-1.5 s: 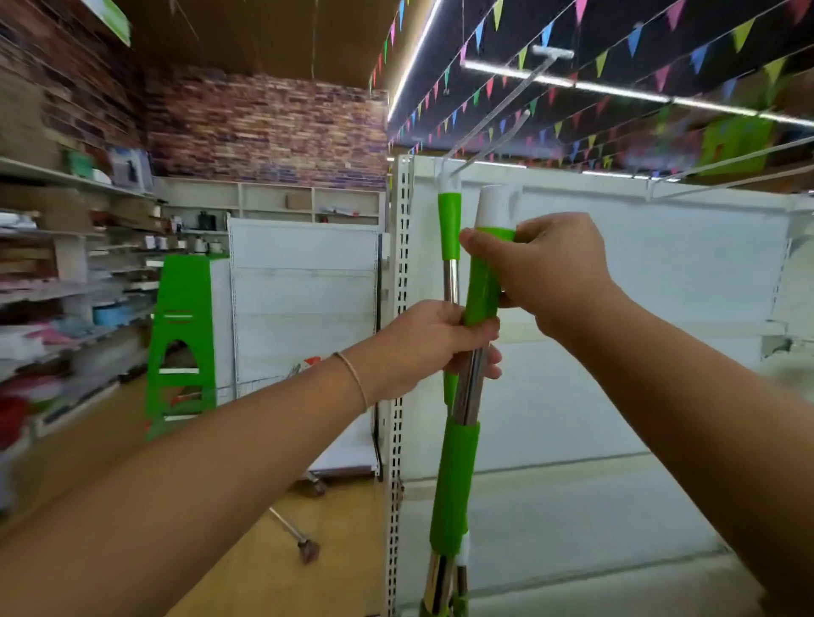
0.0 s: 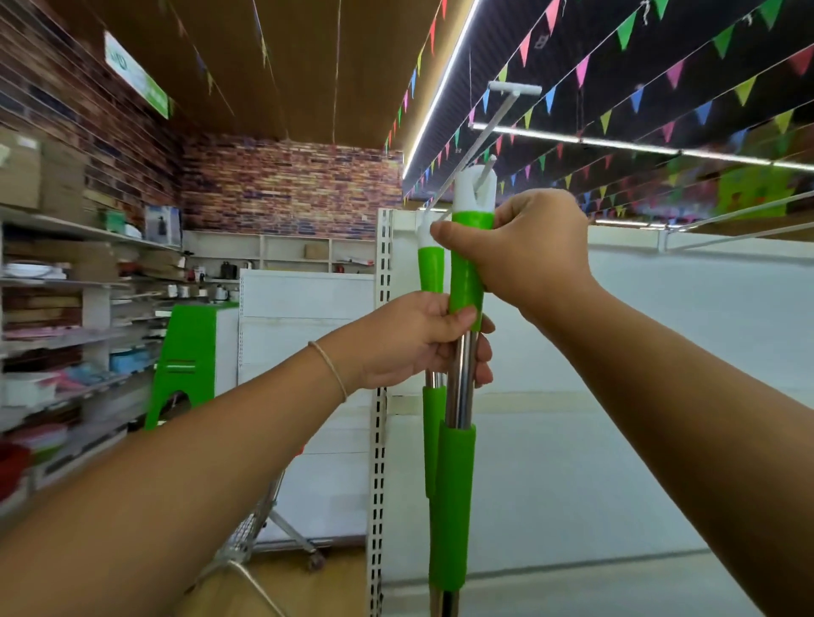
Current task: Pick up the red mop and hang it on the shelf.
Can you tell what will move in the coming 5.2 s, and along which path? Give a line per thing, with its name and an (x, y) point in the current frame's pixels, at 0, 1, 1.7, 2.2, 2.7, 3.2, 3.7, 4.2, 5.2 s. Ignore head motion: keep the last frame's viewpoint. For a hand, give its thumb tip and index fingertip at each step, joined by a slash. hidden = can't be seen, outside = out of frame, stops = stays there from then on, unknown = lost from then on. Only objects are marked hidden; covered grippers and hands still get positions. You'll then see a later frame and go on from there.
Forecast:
green-handled mop: (453, 502) (429, 487) (424, 546) (398, 540) hidden hidden hidden hidden hidden
left hand: (474, 316)/(488, 334) (443, 309)/(429, 323) (367, 405)/(352, 415) (34, 523)/(12, 540) outside outside outside outside outside
right hand: (428, 221)/(483, 249) (415, 253)/(447, 265) (403, 376)/(400, 326) (149, 467)/(170, 429) outside outside outside outside outside

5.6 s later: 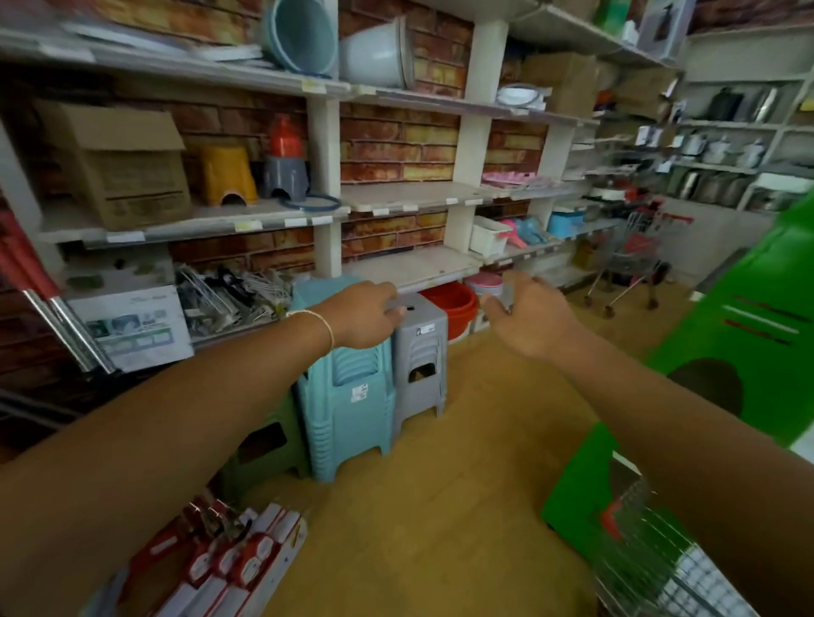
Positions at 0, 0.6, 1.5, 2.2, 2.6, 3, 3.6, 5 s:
red-handled sponge mop: (92, 375) (92, 375) (92, 375) (92, 375) (92, 375) (130, 391) (147, 397) (214, 404)
left hand: (403, 308)/(392, 298) (339, 284)/(334, 278) (197, 259)/(188, 258) (118, 305)/(108, 315) (113, 336)/(107, 353) (111, 357)/(108, 365) (124, 364)/(117, 372) (209, 358)/(206, 364)
right hand: (482, 295)/(499, 283) (399, 273)/(414, 265) (240, 235)/(247, 229) (144, 269)/(142, 268) (96, 304)/(95, 306) (66, 316)/(79, 317) (85, 316)/(94, 316) (181, 321)/(180, 322)

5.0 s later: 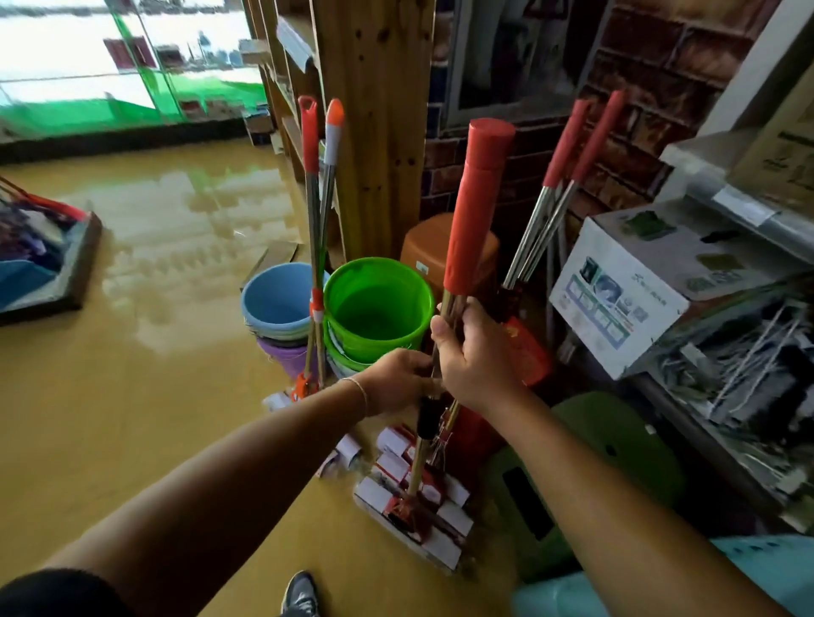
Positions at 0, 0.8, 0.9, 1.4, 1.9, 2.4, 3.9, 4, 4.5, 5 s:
red-handled sponge mop: (429, 416) (245, 408) (204, 408) outside outside outside outside outside outside outside
left hand: (444, 386)/(442, 385) (185, 358)/(210, 357) (123, 353)/(153, 359) outside outside outside outside outside outside outside
right hand: (433, 319)/(439, 320) (80, 253)/(90, 269) outside/(13, 268) outside outside outside outside outside outside outside

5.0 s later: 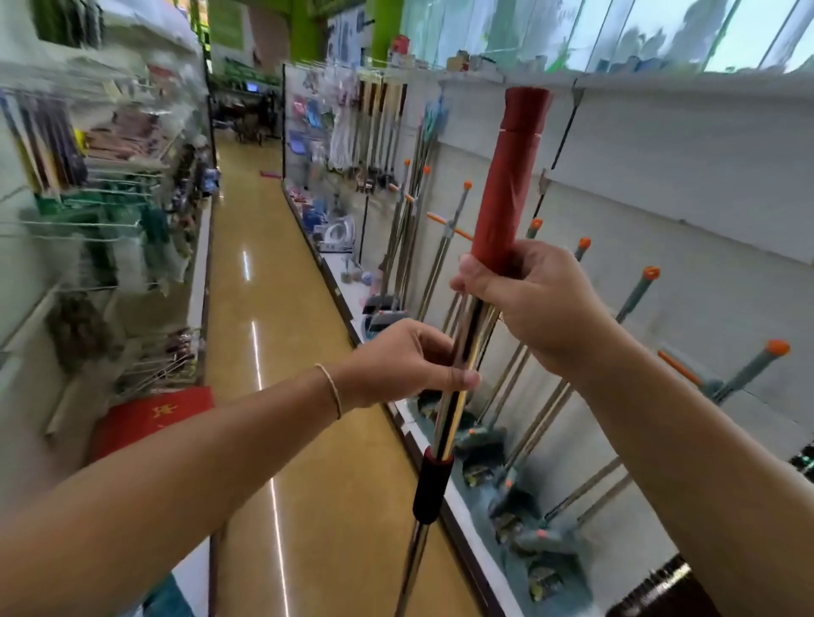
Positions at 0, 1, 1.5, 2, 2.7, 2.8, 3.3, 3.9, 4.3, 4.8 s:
red-handled sponge mop: (431, 486) (289, 294) (274, 260) (188, 258) (110, 219) (112, 218) (83, 166) (46, 138) (8, 133) outside
left hand: (482, 374)/(469, 375) (278, 222)/(273, 225) (222, 159)/(219, 167) (129, 130)/(117, 141) outside outside outside outside outside outside
right hand: (460, 259)/(463, 267) (247, 151)/(246, 158) (180, 54)/(188, 71) (63, 6)/(75, 25) outside outside outside outside outside outside

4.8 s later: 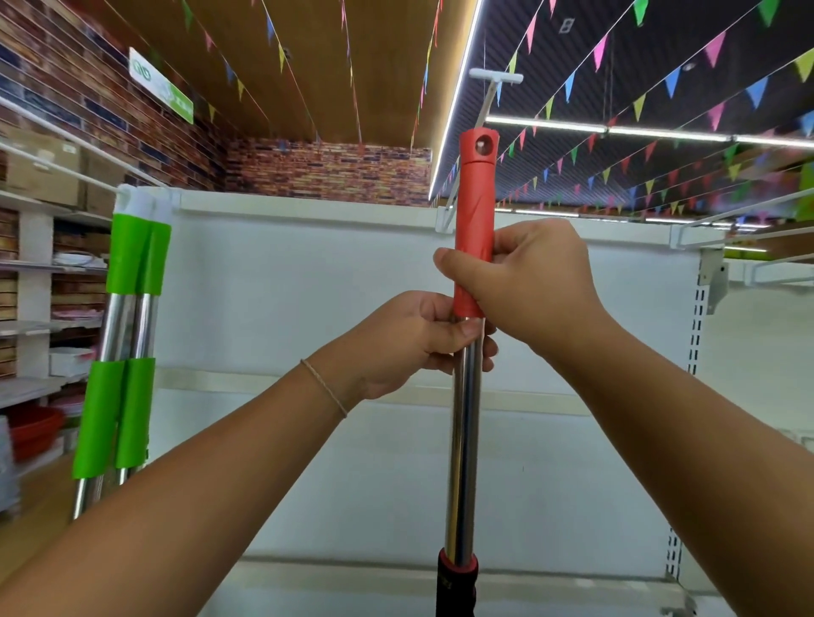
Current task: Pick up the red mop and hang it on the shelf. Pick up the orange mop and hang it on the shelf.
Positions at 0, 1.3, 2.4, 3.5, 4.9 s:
red-handled sponge mop: (458, 553) (437, 535) (437, 529) hidden hidden
left hand: (475, 326)/(488, 335) (448, 328)/(456, 338) (399, 376)/(403, 383) outside outside
right hand: (442, 245)/(465, 267) (428, 283)/(446, 288) (448, 335)/(456, 331) outside outside

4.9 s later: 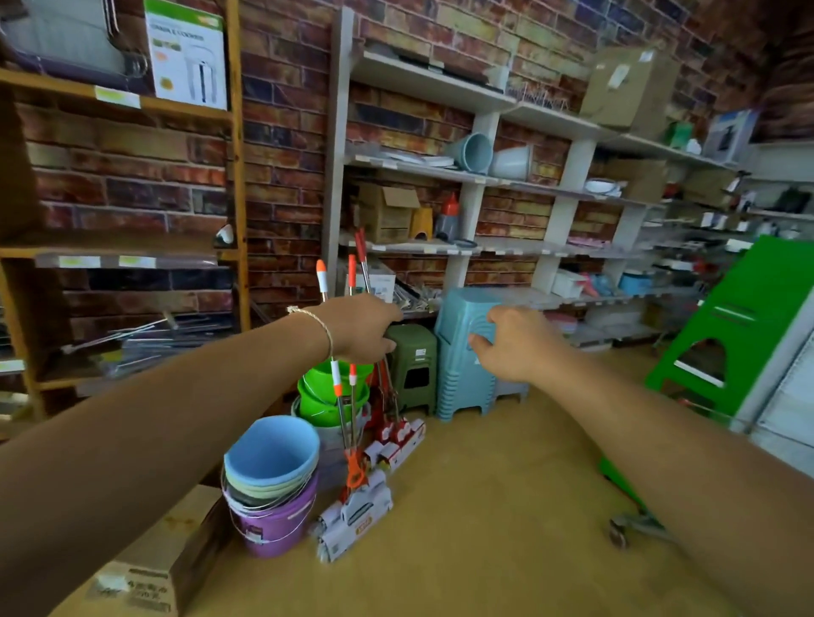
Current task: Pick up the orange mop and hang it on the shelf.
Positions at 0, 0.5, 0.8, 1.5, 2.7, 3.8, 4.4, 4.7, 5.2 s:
red-handled sponge mop: (382, 356) (382, 356) (382, 356) (382, 356) (382, 356) (358, 346) (370, 352) (376, 358) (384, 361)
left hand: (396, 340)/(397, 315) (411, 283)/(415, 271) (429, 278)/(431, 270) (488, 255)/(490, 247) (434, 241)/(430, 241) (374, 285)/(369, 288) (378, 288)/(376, 292) (391, 288)/(388, 291) (398, 291)/(396, 295)
right hand: (467, 332)/(493, 324) (460, 279)/(483, 270) (472, 270)/(489, 267) (522, 248)/(536, 243) (451, 238)/(457, 234) (369, 267)/(373, 269) (375, 270)/(380, 272) (383, 270)/(385, 273) (393, 272)/(394, 273)

